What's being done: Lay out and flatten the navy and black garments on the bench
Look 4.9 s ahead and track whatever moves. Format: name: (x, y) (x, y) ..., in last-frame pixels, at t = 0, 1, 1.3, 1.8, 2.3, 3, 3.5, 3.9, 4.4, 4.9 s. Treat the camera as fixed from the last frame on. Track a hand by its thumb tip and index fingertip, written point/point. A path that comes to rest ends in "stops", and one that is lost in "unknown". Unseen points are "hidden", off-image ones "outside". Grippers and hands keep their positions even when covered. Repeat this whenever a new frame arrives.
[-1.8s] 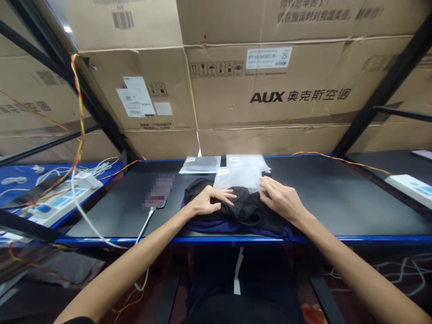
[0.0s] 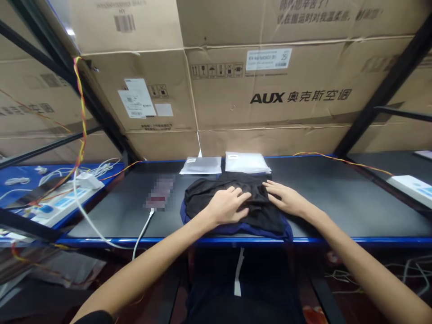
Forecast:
black garment: (250, 200) (255, 185) (260, 196) (259, 197) (247, 190) (245, 193) (242, 193) (229, 192) (232, 193) (234, 192)
left hand: (249, 209)/(251, 195) (243, 188)/(243, 184) (253, 207)/(253, 201) (263, 200)/(258, 194) (228, 182)/(226, 186) (229, 195)/(221, 193) (217, 180)/(215, 185) (184, 189)/(182, 191) (199, 187)/(203, 180) (199, 193)/(202, 192)
right hand: (267, 195)/(260, 190) (273, 194)/(265, 188) (277, 192)/(268, 187) (269, 204)/(263, 190) (270, 203)/(263, 190) (270, 204)/(264, 190) (271, 204)/(264, 190) (271, 203)/(264, 190) (272, 200)/(264, 192) (278, 204)/(274, 205)

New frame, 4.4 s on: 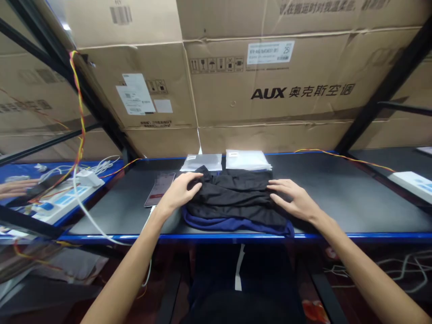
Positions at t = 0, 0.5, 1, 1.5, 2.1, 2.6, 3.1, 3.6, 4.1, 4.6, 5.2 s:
black garment: (233, 190) (236, 188) (235, 197) (240, 194) (241, 192) (242, 192) (240, 194) (239, 194) (238, 199) stops
translucent plastic bag: (202, 162) (202, 162) (202, 162) (202, 162) (202, 162) (202, 162) (202, 162) (202, 162) (203, 161) (211, 155) (240, 178)
black garment: (203, 160) (203, 160) (203, 160) (203, 160) (203, 160) (203, 160) (203, 160) (203, 160) (206, 160) (213, 155) (242, 177)
left hand: (200, 184)/(204, 177) (200, 190)/(203, 189) (192, 212)/(203, 217) (222, 190)/(221, 185) (228, 165)/(227, 162) (226, 171)/(226, 170) unknown
right hand: (273, 197)/(265, 189) (279, 201)/(276, 202) (284, 225)/(275, 225) (270, 189)/(264, 181) (269, 174)/(273, 174) (266, 181)/(266, 175) (249, 207)/(243, 188) (250, 207)/(244, 188) (250, 207)/(244, 188) (251, 204)/(246, 189) (259, 195)/(255, 190)

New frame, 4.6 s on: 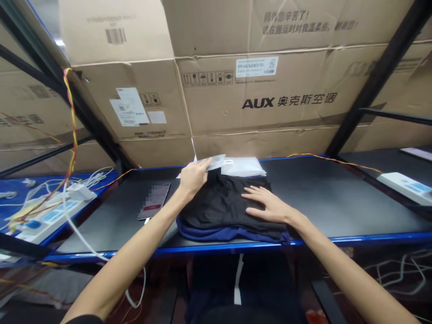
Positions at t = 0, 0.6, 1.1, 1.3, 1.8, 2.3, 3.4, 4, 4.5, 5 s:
translucent plastic bag: (205, 165) (233, 187) (231, 188) (229, 189) (231, 189) (230, 188) (226, 186) (229, 187) stops
black garment: (207, 164) (235, 186) (230, 186) (229, 188) (231, 186) (230, 186) (225, 187) (229, 189) (230, 200) (232, 208)
left hand: (205, 171)/(212, 159) (233, 200)/(238, 187) (204, 196)/(210, 196) (206, 197)/(211, 197) (208, 199)/(211, 198) (207, 199)/(212, 198) (216, 208)/(229, 205) (225, 197)/(231, 193) (222, 206)/(232, 199) (215, 215)/(231, 215)
right hand: (247, 212)/(241, 196) (254, 203)/(250, 197) (265, 198)/(253, 192) (260, 200)/(250, 199) (218, 206)/(219, 207) (219, 203)/(218, 205) (255, 198)/(252, 201) (253, 199)/(250, 202) (259, 195)/(257, 198) (252, 197)/(241, 194)

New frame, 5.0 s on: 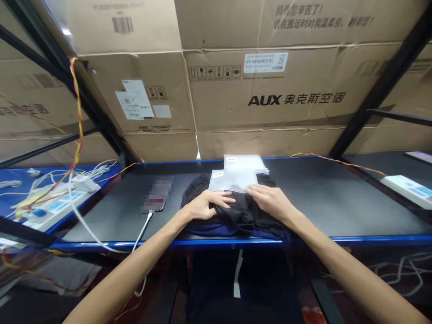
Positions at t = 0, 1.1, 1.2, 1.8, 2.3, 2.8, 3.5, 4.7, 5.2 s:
translucent plastic bag: (234, 180) (244, 162) stops
black garment: (237, 203) (239, 187) (241, 184) (243, 191) (247, 189) (262, 196) (256, 193) (246, 196) (228, 192)
left hand: (218, 210)/(234, 211) (219, 191)/(233, 184) (222, 186)/(235, 176) (216, 199)/(241, 190) (232, 196)/(239, 188) (258, 205)/(259, 196) (245, 186)/(246, 179) (223, 188)/(221, 194) (185, 191)/(183, 199)
right hand: (255, 194)/(244, 190) (261, 180)/(254, 176) (261, 187)/(253, 183) (267, 197)/(259, 191) (268, 195)/(259, 188) (275, 187)/(267, 183) (270, 199)/(263, 189) unknown

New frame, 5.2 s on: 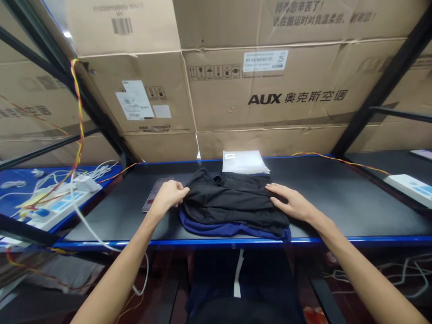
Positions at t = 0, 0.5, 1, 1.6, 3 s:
black garment: (228, 192) (234, 192) (234, 193) (232, 200) (238, 198)
left hand: (186, 191)/(183, 199) (202, 186)/(204, 184) (203, 189)/(207, 189) (188, 218)/(202, 220) (221, 176)/(223, 176)
right hand: (272, 199)/(264, 189) (273, 195)/(265, 190) (270, 200)/(267, 202) (283, 229)/(274, 229) (269, 181)/(269, 179)

